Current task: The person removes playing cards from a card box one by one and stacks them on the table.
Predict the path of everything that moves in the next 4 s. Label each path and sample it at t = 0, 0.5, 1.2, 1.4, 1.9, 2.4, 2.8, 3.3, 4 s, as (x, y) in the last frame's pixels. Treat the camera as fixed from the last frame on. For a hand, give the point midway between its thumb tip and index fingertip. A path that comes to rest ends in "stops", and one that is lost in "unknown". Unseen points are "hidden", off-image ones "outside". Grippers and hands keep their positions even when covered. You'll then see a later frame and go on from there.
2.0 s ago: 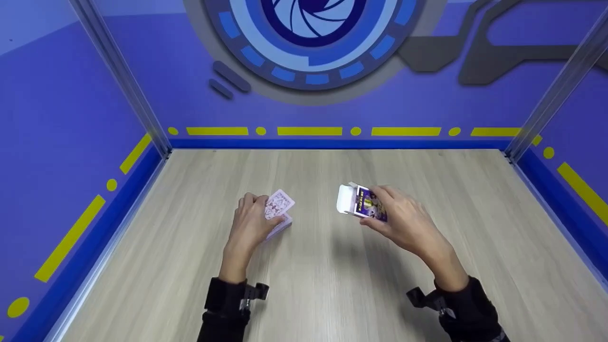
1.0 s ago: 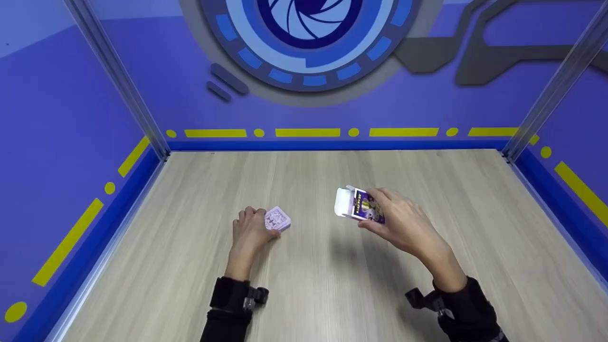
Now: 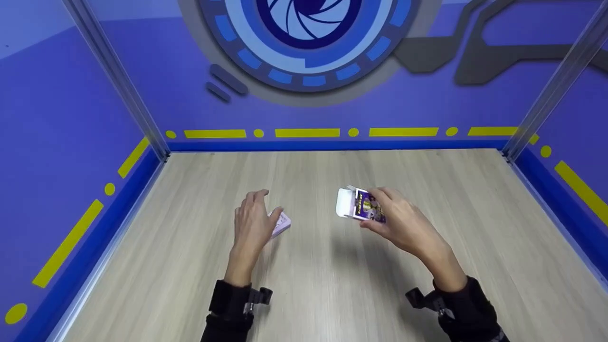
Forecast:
purple card box: (367, 206) (358, 210) (349, 219) (348, 220) (349, 221) (352, 217) (351, 219) (359, 209) (362, 206)
pink-backed playing card: hidden hidden hidden hidden (328, 218) (324, 216) (318, 221) (310, 210) (275, 204)
left hand: (278, 203) (318, 205) (333, 218) (333, 218) (332, 220) (320, 209) (325, 227) (313, 216) (278, 211)
right hand: (367, 212) (359, 217) (349, 224) (348, 225) (347, 226) (350, 222) (349, 223) (360, 215) (363, 212)

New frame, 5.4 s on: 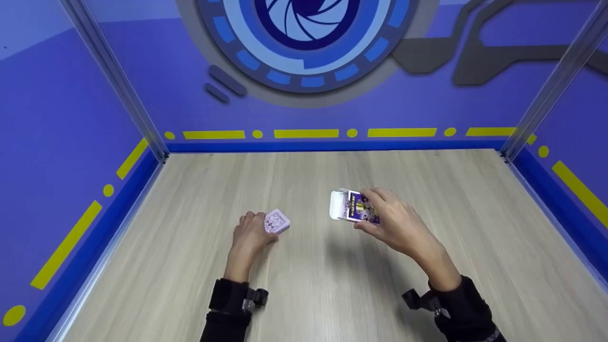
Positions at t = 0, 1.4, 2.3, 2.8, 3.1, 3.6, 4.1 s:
purple card box: (360, 207) (355, 210) (347, 221) (353, 216) (353, 215) (352, 217) (361, 209)
pink-backed playing card: hidden hidden (327, 219) (325, 217) (322, 217) (319, 220) (293, 200)
left hand: (275, 231) (325, 215) (331, 226) (323, 211) (327, 220) (328, 224) (297, 205)
right hand: (361, 214) (357, 215) (348, 226) (352, 222) (352, 221) (351, 222) (361, 214)

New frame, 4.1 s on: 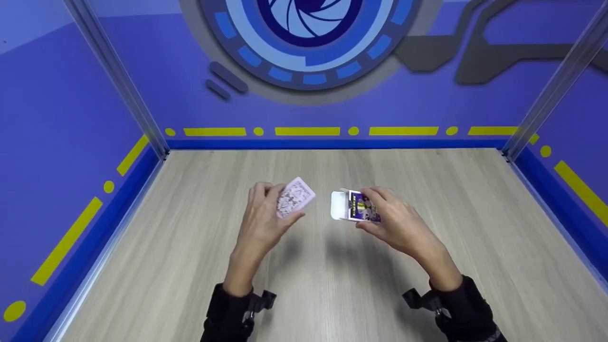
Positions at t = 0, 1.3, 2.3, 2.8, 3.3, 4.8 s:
purple card box: (362, 207) (362, 207) (362, 208) (357, 211) (348, 218) (350, 216)
pink-backed playing card: (295, 198) (274, 216) (275, 221) stops
left hand: (298, 203) (278, 221) (275, 218) (314, 209) (332, 218) (323, 210)
right hand: (362, 213) (362, 213) (362, 214) (359, 216) (348, 223) (349, 222)

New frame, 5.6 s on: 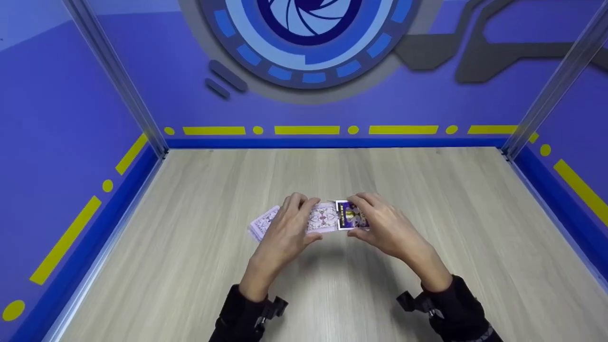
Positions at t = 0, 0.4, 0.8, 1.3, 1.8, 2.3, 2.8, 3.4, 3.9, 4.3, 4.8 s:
purple card box: (352, 215) (357, 208) (360, 206) (360, 205) (360, 205) (360, 206) (362, 206) (355, 211) (347, 219) (350, 216) (353, 212)
pink-backed playing card: (320, 217) (290, 195) (273, 191) (271, 201) (273, 213) (273, 220) stops
left hand: (323, 223) (289, 203) (275, 200) (273, 208) (274, 219) (274, 227) (281, 206) (331, 214) (331, 218) (327, 213) (317, 209)
right hand: (352, 221) (358, 215) (360, 212) (360, 212) (360, 212) (360, 212) (361, 213) (355, 216) (346, 224) (349, 221) (351, 219)

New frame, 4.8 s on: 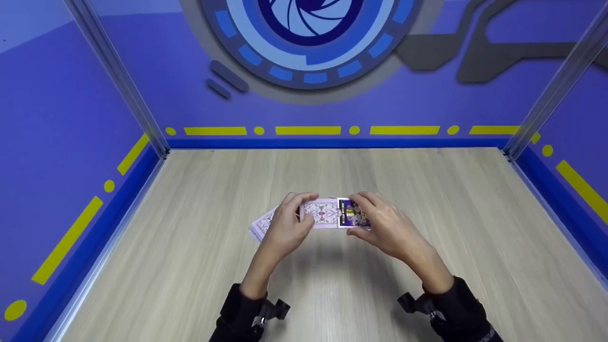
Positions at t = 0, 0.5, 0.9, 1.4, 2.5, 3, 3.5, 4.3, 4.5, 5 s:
pink-backed playing card: (321, 213) (316, 217) (292, 201) (270, 208) (278, 220) (273, 222) stops
left hand: (318, 210) (325, 222) (297, 205) (276, 210) (278, 227) (284, 199) (332, 213) (333, 218) (330, 213) (325, 217)
right hand: (352, 219) (351, 220) (359, 214) (361, 213) (362, 213) (363, 211) (358, 214) (349, 223) stops

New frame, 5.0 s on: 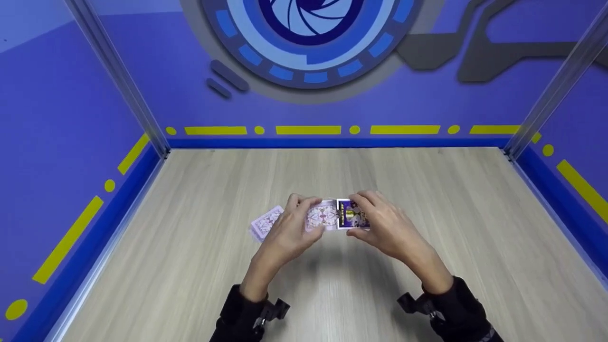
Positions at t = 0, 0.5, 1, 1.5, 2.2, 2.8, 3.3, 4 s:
purple card box: (353, 214) (356, 210) (364, 203) (364, 203) (364, 205) (367, 209) (363, 214) (354, 230)
pink-backed playing card: (322, 215) (313, 213) (279, 199) (271, 210) (274, 218) stops
left hand: (325, 216) (318, 218) (283, 205) (275, 215) (277, 224) (278, 226) (272, 220) (283, 215)
right hand: (351, 220) (356, 216) (365, 210) (365, 209) (365, 211) (369, 214) (370, 219) (361, 234)

